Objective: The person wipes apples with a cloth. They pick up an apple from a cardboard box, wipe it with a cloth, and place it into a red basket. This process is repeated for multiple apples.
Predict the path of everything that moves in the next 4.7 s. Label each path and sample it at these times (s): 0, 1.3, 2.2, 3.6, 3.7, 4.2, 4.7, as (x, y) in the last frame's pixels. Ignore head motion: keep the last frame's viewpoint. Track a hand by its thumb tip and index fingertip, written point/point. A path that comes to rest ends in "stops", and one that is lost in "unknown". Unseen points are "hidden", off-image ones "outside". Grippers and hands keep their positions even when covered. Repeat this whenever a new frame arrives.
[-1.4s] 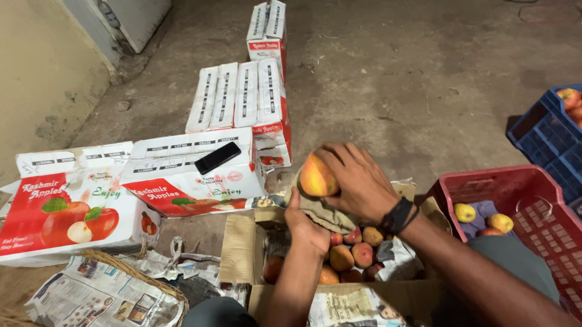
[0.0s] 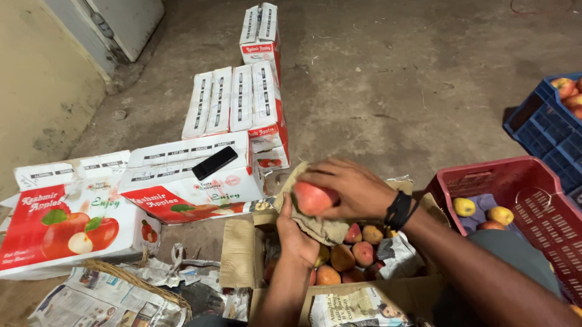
beige wiping cloth: (314, 223) (318, 228) (324, 235) (323, 206) (324, 214) (313, 193) (311, 186)
red and yellow apple: (315, 195) (309, 199) (311, 203) (316, 169) (317, 188) (329, 200) (331, 197)
left hand: (285, 193)/(307, 184) (282, 196)/(304, 186) (288, 200)/(311, 191) (287, 181)/(312, 174) (288, 181)/(313, 175) (292, 185)/(318, 178) (292, 186)/(317, 177)
right hand: (320, 218)/(300, 177) (316, 225)/(296, 178) (311, 226)/(301, 181) (327, 199)/(312, 151) (330, 215)/(308, 163) (341, 226)/(313, 170) (339, 217)/(316, 166)

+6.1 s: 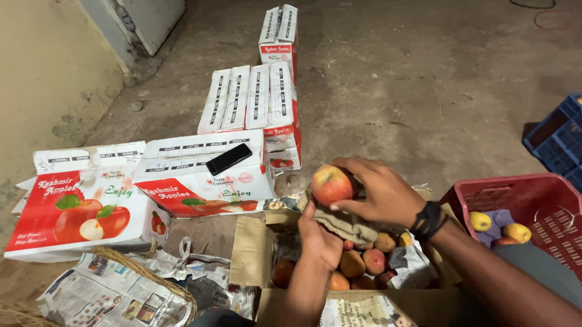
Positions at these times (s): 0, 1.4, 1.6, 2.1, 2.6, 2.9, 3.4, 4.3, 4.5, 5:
beige wiping cloth: (341, 223) (320, 215) (311, 203) (317, 209) (344, 241) (324, 192) (325, 202) (331, 221) (316, 196) (316, 204)
red and yellow apple: (333, 185) (332, 198) (334, 209) (337, 208) (330, 202) (336, 224) (342, 215) (341, 214) (339, 221) (337, 208)
left hand: (311, 198)/(333, 187) (301, 200)/(317, 189) (301, 202)/(316, 190) (300, 204)/(321, 192) (309, 209)/(327, 195) (310, 207)/(331, 196) (308, 200)/(331, 192) (306, 201)/(328, 195) (303, 201)/(326, 197) (303, 196)/(321, 185)
right hand: (336, 208)/(336, 163) (345, 224)/(322, 196) (340, 237)/(320, 191) (344, 232)/(329, 189) (340, 232)/(326, 177) (348, 248)/(327, 197) (341, 234)/(331, 190) (346, 234)/(335, 192) (349, 246)/(333, 199) (340, 233)/(328, 180)

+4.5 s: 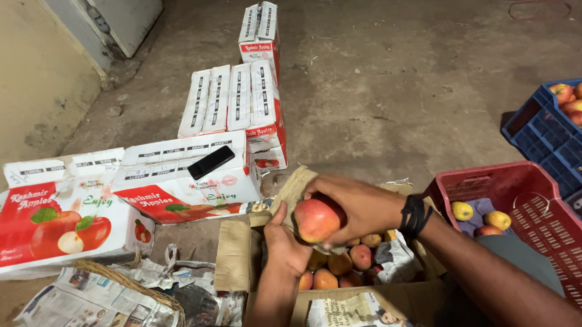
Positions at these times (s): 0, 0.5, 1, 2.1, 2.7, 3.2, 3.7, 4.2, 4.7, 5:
beige wiping cloth: (296, 195) (297, 203) (303, 179) (303, 188) (266, 197) (266, 189) (269, 196) (269, 194) (307, 188) (300, 194)
red and yellow apple: (317, 219) (315, 206) (310, 214) (340, 237) hidden hidden hidden hidden hidden hidden
yellow apple: (317, 260) (317, 260) (317, 260) (317, 260) (317, 260) (317, 260) (319, 247) (321, 234) (307, 221) (308, 205)
left hand: (284, 201)/(306, 195) (283, 196)/(301, 183) (279, 194)/(305, 187) (270, 190)/(293, 177) (232, 196)/(246, 172) (242, 184)/(251, 176) (247, 191)/(258, 181) (240, 192)/(252, 180) (286, 201)/(306, 189) (291, 199)/(310, 187)
right hand: (328, 242)/(310, 198) (320, 231)/(304, 178) (319, 235)/(311, 184) (353, 257)/(325, 213) (495, 172)/(500, 142) (365, 233)/(344, 227) (311, 271)/(301, 258) (327, 242)/(313, 225) (327, 201)/(314, 190) (320, 219)/(314, 179)

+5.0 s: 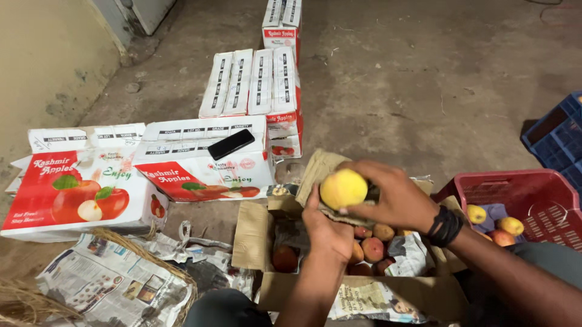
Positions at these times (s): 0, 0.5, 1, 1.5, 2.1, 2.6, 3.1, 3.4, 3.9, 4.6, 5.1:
beige wiping cloth: (323, 182) (329, 169) (340, 173) (339, 183) (349, 187) (337, 181) (332, 188) (326, 191) (316, 184) (319, 198) (316, 196)
yellow apple: (344, 190) (352, 182) (353, 170) (352, 172) (353, 171) (347, 174) (341, 174) (336, 174) (329, 180) (326, 186) (329, 177)
left hand: (314, 185)/(333, 176) (317, 170)/(320, 165) (324, 168)/(346, 162) (320, 171)/(340, 161) (321, 172)/(344, 161) (312, 171)/(334, 159) (307, 176)/(324, 164) (304, 177)/(319, 165) (298, 181)/(312, 168) (298, 191)/(312, 177) (298, 191)/(313, 176)
right hand: (347, 206)/(343, 166) (344, 191)/(349, 161) (356, 189)/(347, 154) (352, 195)/(342, 151) (353, 177)/(349, 139) (346, 180)/(340, 145) (339, 184)/(336, 147) (335, 191)/(330, 152) (331, 203)/(330, 162) (324, 202)/(320, 161) (322, 199)/(327, 156)

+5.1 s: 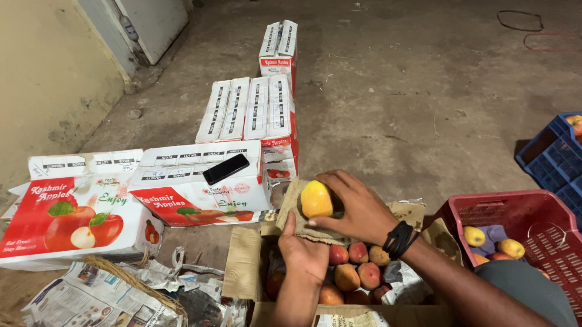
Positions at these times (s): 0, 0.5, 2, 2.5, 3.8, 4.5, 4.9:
beige wiping cloth: (309, 218) (306, 218) (306, 200) (318, 219) (332, 206) (337, 219) (338, 219)
yellow apple: (316, 201) (314, 201) (320, 196) (331, 204) (339, 176) (337, 200) (337, 199)
left hand: (291, 213)/(306, 198) (291, 211)/(304, 194) (296, 199)/(312, 187) (299, 208)/(316, 197) (306, 190)/(325, 179) (307, 189)/(334, 183) (308, 190)/(335, 185)
right hand: (313, 221)/(317, 178) (314, 222)/(311, 178) (318, 219)/(317, 175) (336, 226)/(332, 189) (337, 209)/(338, 155) (341, 225)/(327, 175) (342, 224)/(327, 173)

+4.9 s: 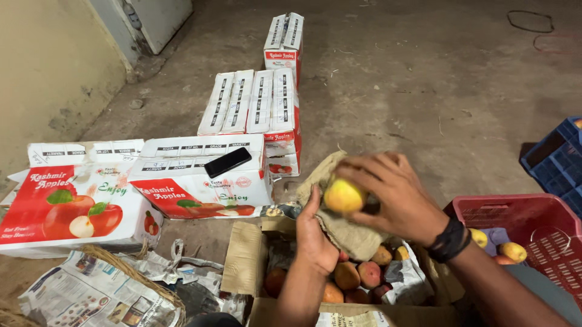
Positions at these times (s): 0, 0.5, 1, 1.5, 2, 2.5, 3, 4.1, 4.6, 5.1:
beige wiping cloth: (344, 216) (345, 211) (343, 216) (335, 205) (331, 212) (333, 218) (321, 194) (327, 211) (318, 202) (311, 198)
yellow apple: (345, 195) (353, 182) (349, 191) (349, 195) (339, 187) (337, 191) (328, 214) (335, 189) (331, 202) (326, 223)
left hand: (314, 186)/(342, 181) (314, 186)/(340, 178) (310, 186)/(339, 179) (308, 189)/(334, 178) (301, 194)/(326, 183) (304, 199)/(327, 189) (302, 199)/(325, 190) (301, 196)/(320, 186) (299, 196)/(319, 185) (292, 206)/(314, 199)
right hand: (349, 221)/(335, 169) (342, 218)/(336, 158) (347, 220)/(342, 150) (339, 211)/(344, 165) (335, 209)/(336, 169) (335, 228)/(329, 170) (334, 234)/(324, 185) (337, 223)/(330, 165) (334, 229)/(323, 176) (337, 243)/(313, 205)

